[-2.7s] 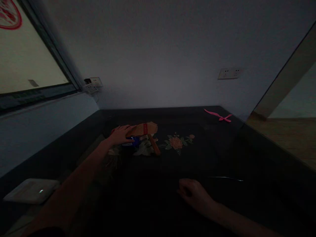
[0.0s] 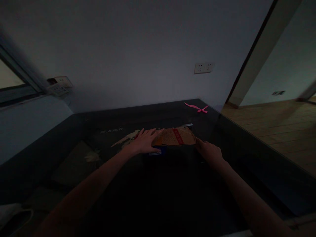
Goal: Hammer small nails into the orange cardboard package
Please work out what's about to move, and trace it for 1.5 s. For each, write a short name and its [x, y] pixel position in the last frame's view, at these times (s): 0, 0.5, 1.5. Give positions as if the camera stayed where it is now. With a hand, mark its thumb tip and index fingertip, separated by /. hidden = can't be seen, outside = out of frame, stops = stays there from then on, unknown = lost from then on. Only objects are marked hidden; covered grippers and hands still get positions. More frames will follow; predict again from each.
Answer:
orange cardboard package: [170, 137] [171, 136] [182, 149]
wooden-handled hammer: [198, 141] [197, 142] [184, 133]
left hand: [160, 151]/[163, 130] [160, 151]/[163, 129] [170, 170]/[171, 140]
right hand: [196, 146]/[194, 139] [196, 148]/[194, 141] [201, 154]/[199, 148]

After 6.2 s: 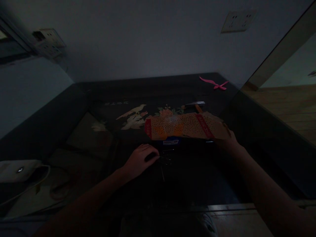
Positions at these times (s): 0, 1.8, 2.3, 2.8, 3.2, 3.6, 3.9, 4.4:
wooden-handled hammer: [198, 109] [198, 109] [198, 109] [204, 108] [229, 97] [205, 111] [193, 127] [195, 123]
small nail: [159, 156] [160, 113] [163, 117] stops
left hand: [158, 156]/[159, 156] [160, 115]/[159, 113] [162, 117]/[162, 117] [161, 118]/[162, 117] [161, 119]/[162, 118] stops

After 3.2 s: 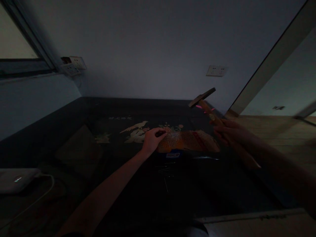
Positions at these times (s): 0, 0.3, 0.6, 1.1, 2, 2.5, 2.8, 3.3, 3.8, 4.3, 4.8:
wooden-handled hammer: [216, 120] [201, 129] [193, 141] [195, 138] [194, 140] [192, 144] [196, 139] [194, 144] stops
right hand: [211, 129]/[209, 126] [200, 144]/[194, 138] [194, 151]/[186, 144] [195, 152]/[188, 145] [197, 154]/[189, 149] [196, 154]/[191, 153] [198, 154]/[192, 150] stops

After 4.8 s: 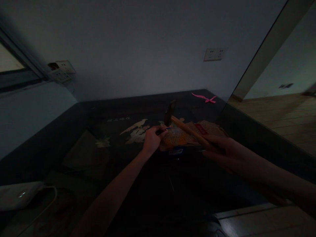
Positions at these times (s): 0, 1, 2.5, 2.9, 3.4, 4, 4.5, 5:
right hand: [202, 152]/[194, 148] [201, 154]/[196, 152] [198, 151]/[194, 143] [196, 152]/[191, 145] [195, 152]/[189, 144] stops

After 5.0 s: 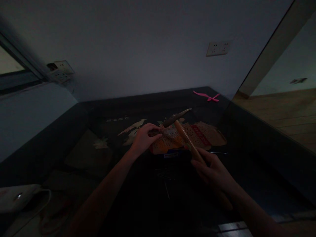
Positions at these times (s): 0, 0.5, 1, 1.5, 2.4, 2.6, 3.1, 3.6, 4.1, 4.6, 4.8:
wooden-handled hammer: [193, 147] [197, 145] [196, 144] [197, 144] [196, 144] [196, 144] [197, 143] [197, 143] [200, 141] [197, 143] [194, 148]
small nail: hidden hidden hidden [157, 166] [156, 137] [162, 124] [166, 127] [165, 130] [163, 134] stops
left hand: [161, 134]/[161, 130] [159, 171]/[162, 168] [155, 169]/[155, 169] [151, 165]/[152, 164] [153, 141]/[152, 137] [162, 126]/[159, 124] [165, 129]/[163, 128] [164, 131]/[163, 130] [165, 133]/[164, 132] stops
right hand: [190, 160]/[186, 148] [193, 161]/[189, 149] [193, 159]/[189, 148] [194, 159]/[190, 148] [193, 160]/[189, 148] [193, 158]/[190, 147] [194, 157]/[191, 147] [194, 157]/[191, 146] [197, 156]/[192, 143] [198, 160]/[190, 151] [197, 162]/[189, 152]

